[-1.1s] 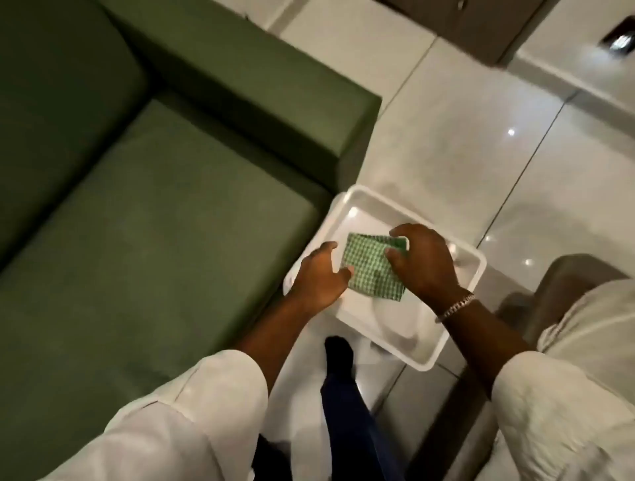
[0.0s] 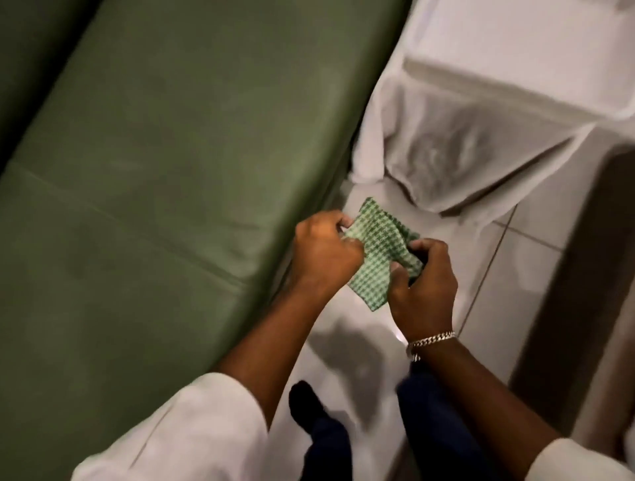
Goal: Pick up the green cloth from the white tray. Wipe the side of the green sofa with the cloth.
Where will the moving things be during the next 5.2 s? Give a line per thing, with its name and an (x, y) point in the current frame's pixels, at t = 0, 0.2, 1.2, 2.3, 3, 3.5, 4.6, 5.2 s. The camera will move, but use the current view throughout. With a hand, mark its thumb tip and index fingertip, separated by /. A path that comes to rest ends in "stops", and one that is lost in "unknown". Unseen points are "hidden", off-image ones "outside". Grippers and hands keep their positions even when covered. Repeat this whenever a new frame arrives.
green checkered cloth: (380, 253) (344, 286) (304, 263) (309, 259) (313, 261) (313, 248) (272, 317) (259, 353)
left hand: (352, 243)/(354, 236) (325, 273)/(328, 263) (300, 278)/(298, 238) (291, 278)/(303, 238) (308, 248)/(319, 209) (310, 247)/(322, 208) (270, 322)/(284, 283) (252, 360)/(264, 317)
right hand: (398, 266)/(411, 246) (351, 300)/(363, 281) (292, 273)/(307, 252) (305, 255)/(319, 238) (314, 250)/(322, 238) (317, 234)/(322, 223) (274, 315)/(283, 300) (255, 345)/(268, 323)

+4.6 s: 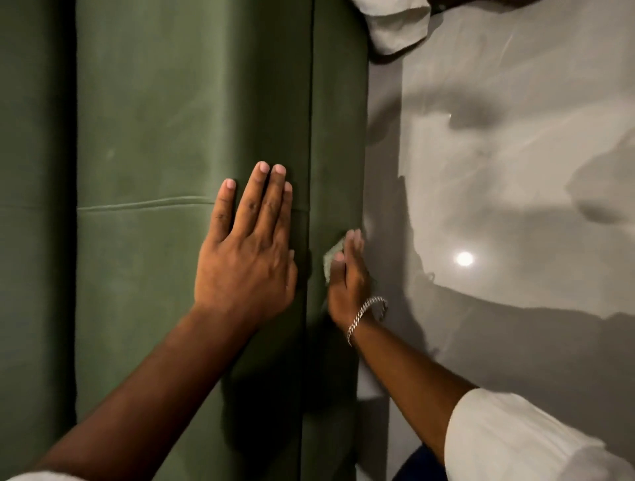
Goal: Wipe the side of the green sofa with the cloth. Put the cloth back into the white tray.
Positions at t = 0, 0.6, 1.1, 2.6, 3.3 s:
green checkered cloth: (338, 261) (337, 312) (352, 317) hidden outside
left hand: (292, 246)/(282, 178) (294, 310)/(278, 241) (293, 282)/(274, 209) unknown
right hand: (335, 255)/(349, 236) (323, 301)/(338, 272) (332, 307)/(351, 274) unknown

